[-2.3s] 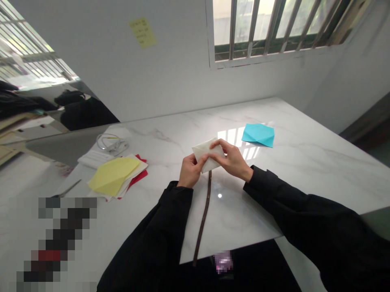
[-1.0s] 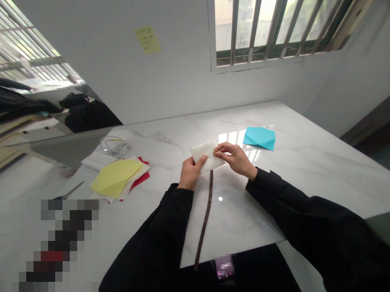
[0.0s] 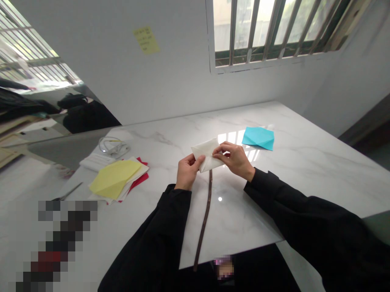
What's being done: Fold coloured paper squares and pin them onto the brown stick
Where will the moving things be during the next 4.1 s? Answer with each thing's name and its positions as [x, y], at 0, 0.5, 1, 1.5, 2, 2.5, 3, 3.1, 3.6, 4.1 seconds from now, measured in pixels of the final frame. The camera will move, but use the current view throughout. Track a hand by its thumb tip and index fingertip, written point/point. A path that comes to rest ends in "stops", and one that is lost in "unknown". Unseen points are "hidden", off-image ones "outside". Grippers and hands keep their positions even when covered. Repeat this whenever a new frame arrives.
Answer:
right hand: [214, 154]/[213, 156] [213, 156]/[212, 159] [213, 156]/[212, 159] [213, 156]/[212, 158] [213, 157]/[212, 159] [220, 146]/[220, 148] [217, 151]/[217, 149] [218, 151]/[218, 149] [218, 149]/[220, 146] [219, 150]/[219, 150]

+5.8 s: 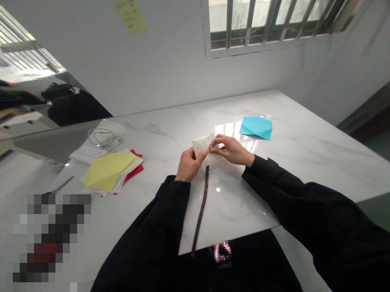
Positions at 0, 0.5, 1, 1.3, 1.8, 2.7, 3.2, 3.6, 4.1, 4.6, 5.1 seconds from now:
white folded paper square: [205, 148] [205, 148] [205, 148] [205, 149] [206, 148] [206, 149] [205, 148] [217, 134] [222, 135] [221, 145] [220, 153]
brown stick: [202, 210] [202, 210] [202, 210] [202, 210] [202, 210] [202, 210] [202, 210] [202, 210] [202, 200] [239, 187] [192, 194]
left hand: [211, 151]/[208, 151] [213, 151]/[210, 149] [210, 149]/[208, 146] [209, 147]/[207, 146] [210, 148]/[207, 146] [209, 148]/[206, 147] [204, 147]/[202, 143] [195, 141]/[198, 141] [203, 155]/[211, 153] [200, 156]/[201, 154] [203, 150]/[202, 145]
right hand: [210, 150]/[211, 152] [208, 150]/[210, 152] [206, 148]/[209, 149] [207, 148]/[210, 133] [206, 148]/[208, 143] [206, 149]/[206, 146] [208, 143]/[208, 143] [217, 135]/[215, 135] [223, 136]/[218, 139] [220, 145]/[216, 147] [219, 151]/[219, 151]

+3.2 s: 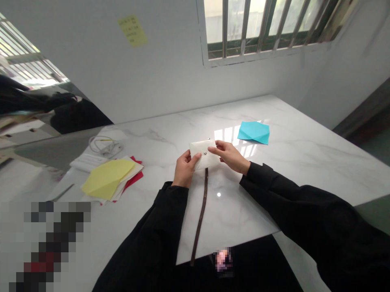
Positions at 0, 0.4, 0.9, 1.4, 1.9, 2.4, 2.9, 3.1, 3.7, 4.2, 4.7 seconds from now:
white folded paper square: [204, 154] [215, 140] [221, 141] [220, 151] [219, 158] [219, 158] [214, 160] [214, 161] [214, 158] [218, 161] [214, 156]
brown stick: [202, 216] [202, 216] [202, 207] [239, 193] [192, 203] [194, 204] [202, 204] [195, 204] [194, 206] [197, 208] [199, 207]
left hand: [203, 152]/[202, 149] [194, 147]/[197, 147] [202, 161]/[210, 158] [199, 162]/[201, 159] [202, 156]/[201, 151] [206, 160]/[207, 150] [208, 158]/[205, 151] [207, 157]/[208, 153] [209, 157]/[210, 154] [211, 162]/[212, 157] [209, 158]/[210, 155]
right hand: [207, 149]/[207, 149] [215, 141]/[214, 140] [222, 142]/[217, 144] [219, 151]/[215, 152] [217, 157]/[218, 157] [219, 156]/[216, 155] [215, 158]/[212, 159] [215, 158]/[215, 157] [213, 158]/[213, 157] [217, 160]/[217, 158] [214, 159]/[213, 157]

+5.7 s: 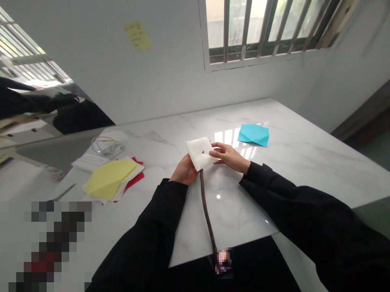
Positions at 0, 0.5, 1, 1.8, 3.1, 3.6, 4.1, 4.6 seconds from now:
white folded paper square: [202, 153] [189, 144] [201, 133] [204, 134] [204, 134] [209, 137] stops
brown stick: [205, 207] [216, 185] [212, 180] [208, 181] [208, 181] [201, 185] stops
small metal pin: [203, 152] [190, 142] [201, 132] [204, 134] [204, 134] [210, 137] stops
left hand: [202, 152]/[205, 145] [191, 146]/[188, 142] [208, 155]/[204, 150] [208, 156]/[203, 149] stops
right hand: [209, 152]/[207, 149] [204, 174]/[204, 180] [204, 163]/[206, 171] [220, 135]/[218, 143] [218, 137]/[227, 153] [222, 136]/[223, 130] [226, 132]/[222, 139] [224, 134]/[223, 136]

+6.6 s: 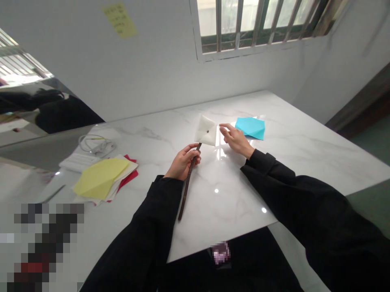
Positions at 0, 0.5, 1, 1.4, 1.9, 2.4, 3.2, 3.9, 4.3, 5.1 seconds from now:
right hand: [220, 126]/[218, 127] [221, 126]/[220, 120] [222, 125]/[220, 122] [223, 123]/[222, 120] [223, 124]/[220, 125] [221, 125]/[220, 139] [219, 129]/[217, 137] [218, 128]/[216, 134] [220, 127]/[219, 117] [221, 126]/[221, 139]

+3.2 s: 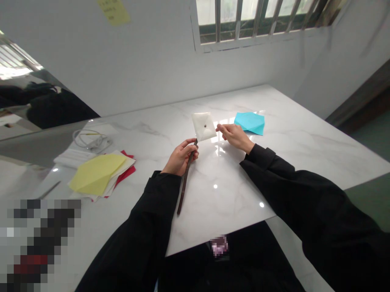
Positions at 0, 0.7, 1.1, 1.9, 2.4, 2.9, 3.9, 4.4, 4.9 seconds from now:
right hand: [217, 123]/[216, 132] [217, 123]/[215, 129] [219, 122]/[217, 112] [219, 121]/[220, 134] [220, 120]/[220, 130] [221, 118]/[219, 116] [223, 120]/[220, 124] [214, 130]/[219, 144] unknown

